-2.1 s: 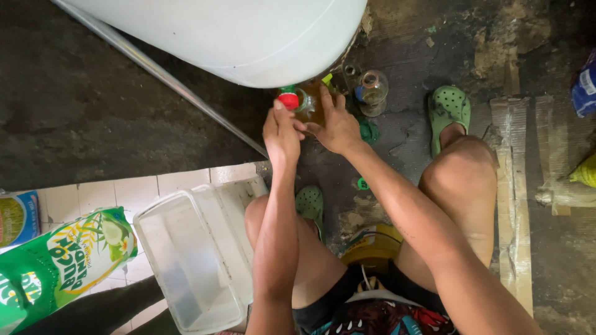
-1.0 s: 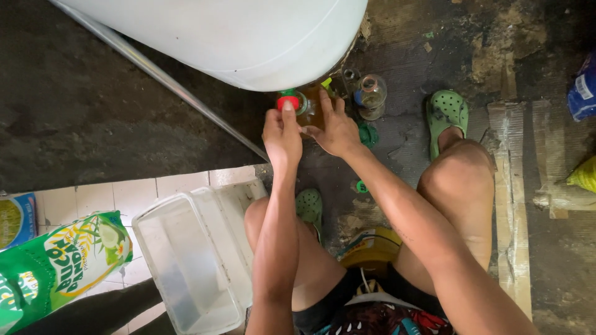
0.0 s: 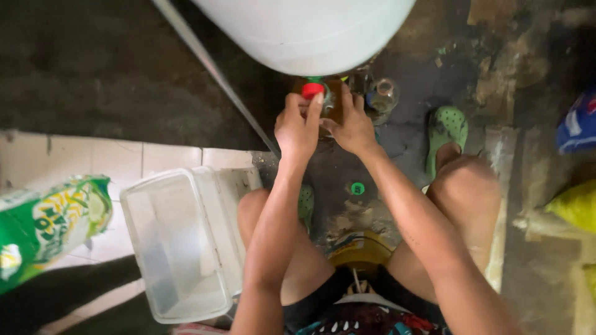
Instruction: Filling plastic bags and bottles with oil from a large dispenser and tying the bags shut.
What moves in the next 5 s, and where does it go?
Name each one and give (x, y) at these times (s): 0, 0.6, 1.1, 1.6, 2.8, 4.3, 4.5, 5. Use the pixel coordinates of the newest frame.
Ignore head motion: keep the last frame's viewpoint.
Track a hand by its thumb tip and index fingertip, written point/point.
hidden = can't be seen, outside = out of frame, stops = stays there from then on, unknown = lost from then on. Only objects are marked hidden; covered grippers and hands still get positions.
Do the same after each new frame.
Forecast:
large clear plastic oil bottle: (332, 104) (306, 99) (303, 99) (301, 100) (312, 134) (404, 175) (405, 196) (387, 200)
green bottle cap: (357, 188) (357, 188) (357, 188) (357, 188) (357, 188) (347, 173) (388, 171) (389, 164)
left hand: (321, 96)/(309, 106) (314, 117)/(290, 100) (314, 117)/(287, 103) (315, 121)/(289, 105) (305, 145)/(287, 126) (346, 175)/(346, 163) (397, 190)/(396, 161) (382, 188)/(383, 154)
right hand: (318, 121)/(343, 86) (309, 122)/(336, 85) (312, 116)/(329, 86) (303, 100)/(318, 85) (312, 130)/(325, 113) (402, 167)/(430, 149) (395, 175)/(412, 163) (377, 170)/(388, 162)

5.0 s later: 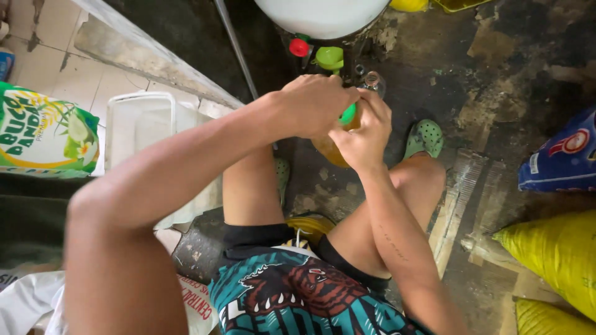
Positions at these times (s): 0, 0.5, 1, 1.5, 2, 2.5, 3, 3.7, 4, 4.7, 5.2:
large clear plastic oil bottle: (335, 141) (331, 142) (322, 142) (323, 142) (322, 150) (318, 155) (296, 149) (138, 249) (86, 298) (174, 236) (184, 232)
green bottle cap: (347, 114) (346, 116) (341, 111) (335, 120) (328, 122) (309, 128) (278, 134) outside outside (128, 245) hidden
left hand: (334, 130)/(343, 102) (338, 127)/(341, 104) (338, 127)/(335, 95) (326, 132)/(330, 105) (332, 135)/(324, 111) (315, 139)/(308, 118) (289, 141)/(278, 123) outside outside (121, 239)/(142, 240) (141, 248)/(142, 257)
right hand: (333, 112)/(343, 104) (339, 120)/(342, 106) (320, 111)/(338, 109) (320, 121)/(334, 108) (315, 120)/(326, 115) (306, 151)/(316, 119) (323, 110)/(337, 88) (349, 86)/(355, 84) (337, 93)/(344, 93) (357, 106)/(364, 103) (350, 121)/(362, 107)

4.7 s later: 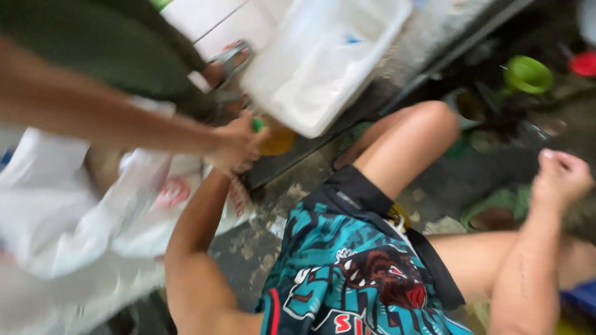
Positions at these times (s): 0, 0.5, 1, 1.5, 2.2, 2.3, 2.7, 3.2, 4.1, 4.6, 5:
clear bottle with blue label: (521, 133) (521, 133) (521, 133) (521, 133) (517, 129) (526, 121) (524, 101) (524, 99) (523, 82) (591, 98) (553, 109)
red dispenser tap knob: (585, 63) (585, 63) (585, 63) (585, 63) (585, 63) (585, 63) (585, 63) (585, 63) (585, 63) (585, 63) outside
left hand: (251, 114)/(264, 127) (242, 128)/(238, 138) (425, 145)/(422, 143) (437, 139)/(436, 134) (437, 140)/(435, 138) (436, 140)/(432, 139) (438, 140)/(435, 138) (439, 140)/(441, 137) (436, 139)/(438, 134) (588, 102)/(570, 83) outside/(586, 68)
right hand: (546, 149)/(555, 151) (545, 162)/(568, 158) (505, 157)/(500, 160) (494, 143)/(489, 143) (500, 142)/(504, 150) (509, 136)/(511, 144) (515, 119)/(517, 125) (515, 120)/(513, 125) (515, 102)/(517, 109) (565, 131)/(573, 116) outside

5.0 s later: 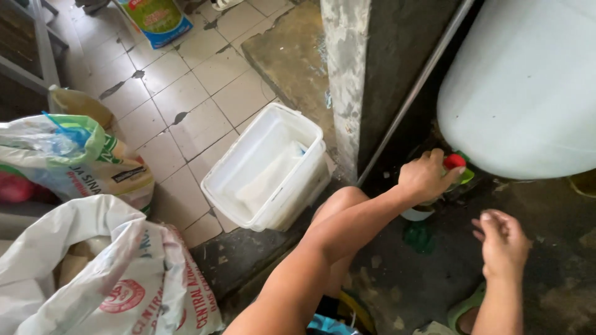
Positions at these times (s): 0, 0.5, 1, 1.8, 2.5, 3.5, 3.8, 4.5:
left hand: (464, 170)/(442, 162) (444, 152)/(448, 180) (457, 163)/(436, 171) (466, 166)/(449, 176) (449, 158)/(440, 176) stops
right hand: (487, 216)/(490, 213) (479, 212)/(481, 207) (482, 219)/(488, 214) (554, 233)/(521, 215) (519, 221)/(510, 209) (530, 222)/(506, 214) (525, 223)/(505, 215) (519, 221)/(502, 216)

